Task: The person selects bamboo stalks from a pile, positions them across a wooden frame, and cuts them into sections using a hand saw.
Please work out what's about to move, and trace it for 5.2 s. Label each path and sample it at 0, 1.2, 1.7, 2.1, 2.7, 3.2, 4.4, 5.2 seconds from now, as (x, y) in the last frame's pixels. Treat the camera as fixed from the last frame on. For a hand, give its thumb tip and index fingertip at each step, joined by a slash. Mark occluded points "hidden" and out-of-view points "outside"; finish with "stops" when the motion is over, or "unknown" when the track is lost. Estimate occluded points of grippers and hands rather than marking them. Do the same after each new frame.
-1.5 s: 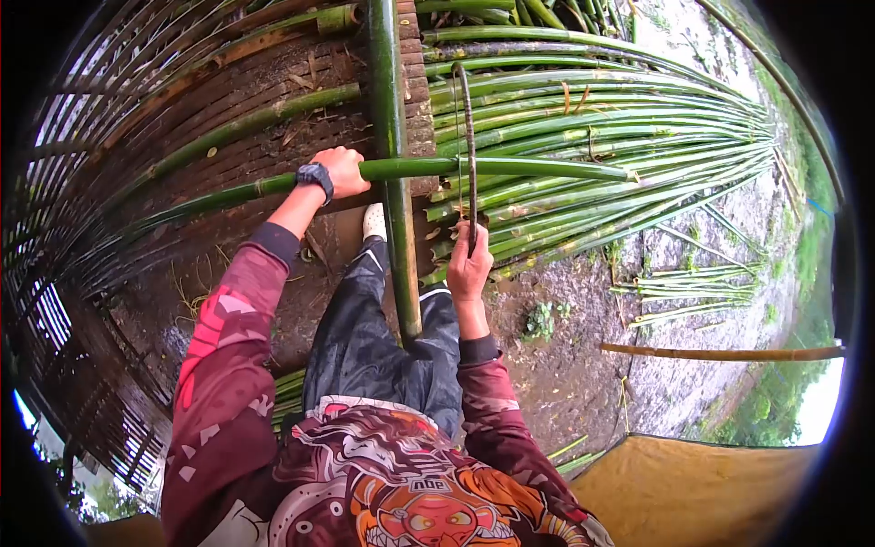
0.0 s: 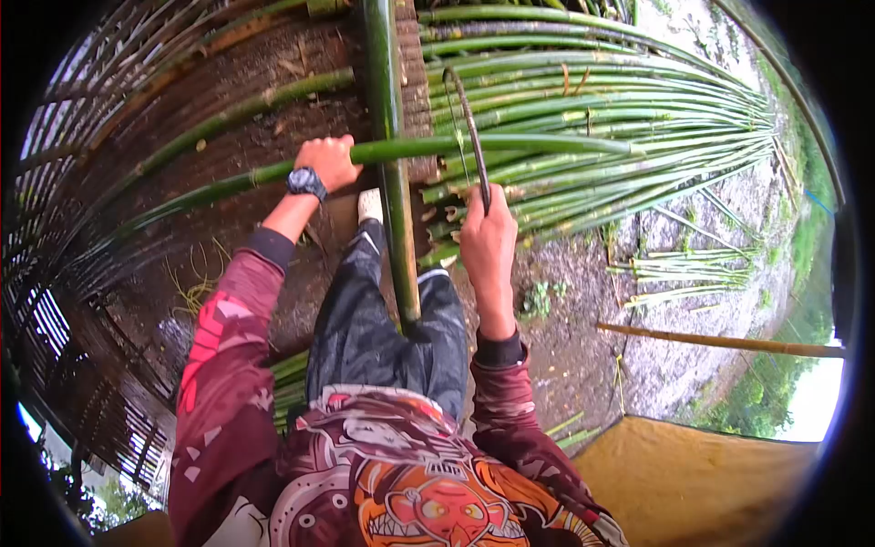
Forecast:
bow saw with metal frame: (469, 134) (471, 130) (485, 186) (469, 121) (486, 144) (321, 68) stops
slender green bamboo pole: (273, 172) (264, 175) (268, 173) (268, 174) (259, 177) (173, 230) (243, 447) hidden
left hand: (362, 167)/(346, 157) (356, 159)/(343, 151) (360, 162)/(345, 148) (361, 161)/(346, 146) (359, 161)/(346, 148) (288, 197)/(248, 196) (247, 423)/(255, 420) (311, 401)/(311, 394)
right hand: (477, 191)/(477, 192) (478, 201)/(476, 200) (497, 267)/(497, 255) (483, 175)/(481, 180) (496, 191)/(490, 189) (342, 136)/(340, 121) (315, 366)/(306, 347) (603, 252)/(597, 254)

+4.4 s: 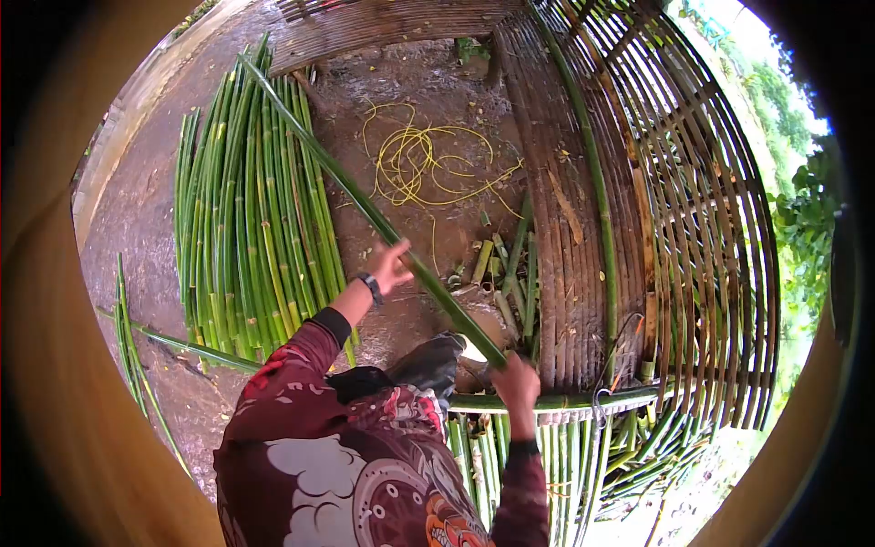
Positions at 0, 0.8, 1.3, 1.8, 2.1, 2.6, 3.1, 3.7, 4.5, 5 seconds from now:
short green bamboo tip piece: hidden hidden (488, 473) (492, 469) (554, 498) hidden hidden hidden hidden hidden
long light-green bamboo pole: hidden hidden hidden hidden hidden (496, 504) (488, 514) (497, 530) (464, 533) (408, 542)
left hand: (406, 242)/(402, 249) (371, 297)/(370, 293) (474, 358)/(478, 355) (440, 340)/(441, 335) (441, 330)/(442, 326) (444, 344)/(444, 337) (501, 431)/(507, 428) (460, 445)/(462, 436) (448, 338)/(452, 330) (418, 499)/(432, 504)
right hand: (492, 368)/(507, 364) (475, 528)/(470, 525) (486, 442)/(480, 441) (491, 442)/(479, 453) (557, 485)/(552, 490) (493, 436)/(496, 436) (479, 462)/(484, 463) (487, 513)/(485, 515) (466, 478)/(464, 477) outside

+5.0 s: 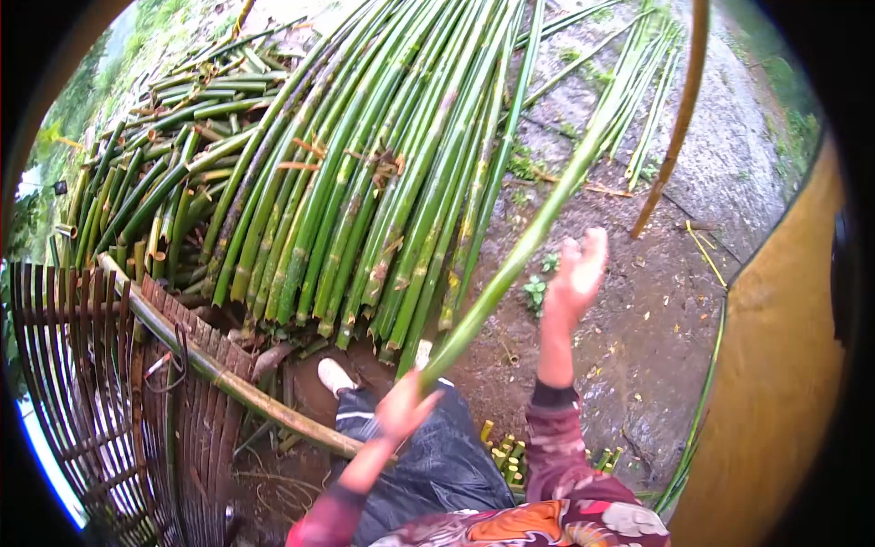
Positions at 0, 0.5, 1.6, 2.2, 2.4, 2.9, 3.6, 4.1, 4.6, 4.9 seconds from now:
long light-green bamboo pole: (536, 230) (590, 133) hidden hidden hidden hidden hidden hidden hidden hidden
thick long green bamboo pole: (413, 185) (423, 163) (270, 341) (192, 510) (228, 515) (210, 487) (202, 471) (186, 458) (194, 440) (188, 454)
left hand: (434, 404)/(422, 378) (384, 289)/(367, 270) (234, 533)/(208, 493) (210, 512)/(197, 497) outside (209, 471)/(202, 460) (201, 483)/(193, 473) (185, 479)/(182, 475) (189, 423)/(185, 419) (195, 418)/(188, 413)
right hand: (556, 249)/(575, 234) (486, 445)/(494, 433) (255, 346)/(259, 351) (291, 294)/(301, 313) (282, 205)/(305, 216) (210, 402)/(220, 404) (256, 298)/(259, 301) (207, 338)/(210, 338) (233, 350)/(226, 334) (184, 378)/(167, 369)

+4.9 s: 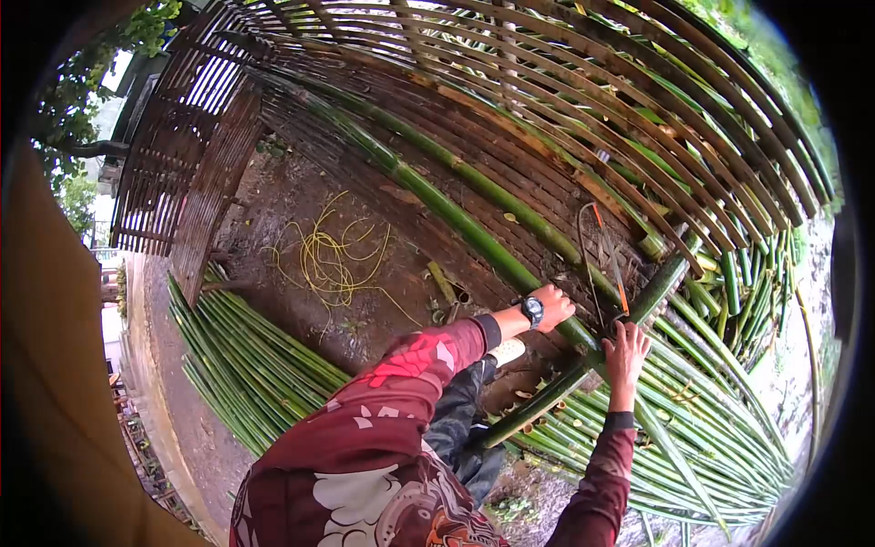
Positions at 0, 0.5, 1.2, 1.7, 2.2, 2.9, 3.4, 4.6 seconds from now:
bow saw with metal frame: (603, 271) (671, 292) (612, 360) (621, 345) (616, 418) (620, 426) (628, 408) (643, 386)
thick long green bamboo pole: (499, 257) (535, 263) (583, 288) (589, 293) (571, 339) (576, 347) stops
left hand: (556, 316)/(562, 309) (569, 300)/(575, 291) (575, 294)/(586, 279) (577, 297)/(587, 284) (580, 358)/(590, 348) (566, 352)/(578, 334) (568, 353)/(577, 335) (571, 345)/(582, 332)
right hand: (607, 344)/(621, 322) (668, 363)/(669, 373) (583, 416)/(580, 419) (605, 395)/(600, 398) (588, 460)/(581, 462) (598, 468)/(590, 471) (608, 450)/(603, 449) (630, 425)/(617, 430)

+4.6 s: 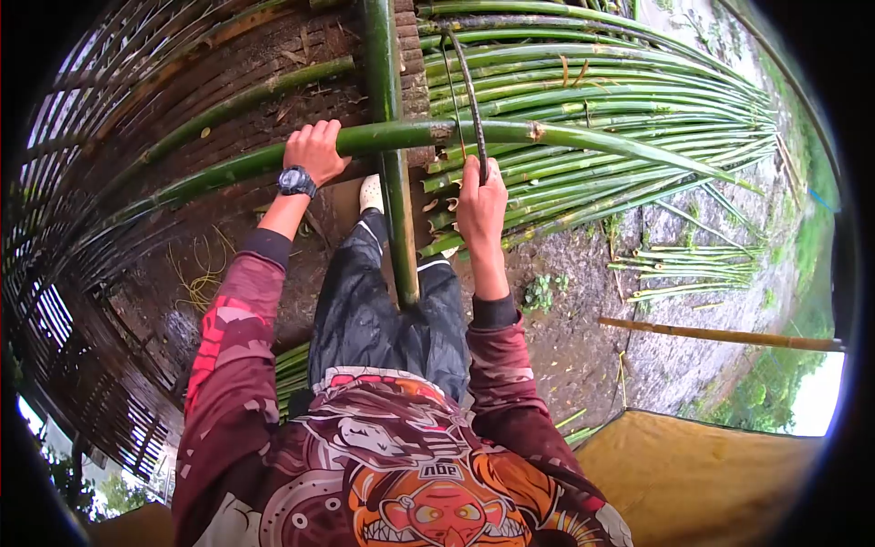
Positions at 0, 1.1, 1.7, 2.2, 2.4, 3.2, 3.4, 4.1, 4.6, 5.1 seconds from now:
bow saw with metal frame: (466, 103) (473, 145) (467, 108) (482, 144) (475, 117) (469, 89) (480, 137) (470, 98) (483, 140) (470, 97)
right hand: (474, 158)/(473, 175) (486, 219)/(487, 228) (470, 165)/(471, 181) (492, 216)/(489, 230) (484, 172)/(489, 183) (475, 148)/(473, 161) (490, 205)/(491, 221) (476, 149)/(476, 164) (495, 202)/(492, 217) (479, 147)/(479, 163)

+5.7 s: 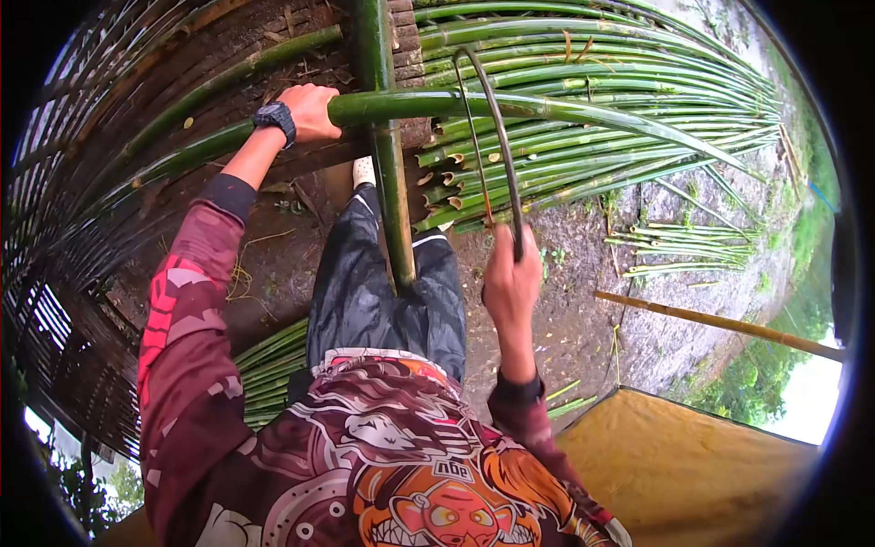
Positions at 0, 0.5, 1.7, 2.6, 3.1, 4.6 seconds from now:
bow saw with metal frame: (494, 148) (473, 81) (477, 72) (483, 84) (460, 124) (247, 126)
thick long green bamboo pole: (351, 108) (346, 107) (350, 100) (351, 98) (296, 118) (186, 231)
left hand: (333, 129)/(330, 106) (322, 118)/(324, 91) (329, 117)/(319, 100) (328, 119)/(319, 100) (331, 119)/(325, 99) (356, 336)/(355, 333)
right hand: (503, 228)/(497, 235) (480, 123)/(482, 137) (475, 136)/(474, 148) (486, 130)/(485, 151) (487, 228)/(494, 244) (417, 245)/(407, 220)

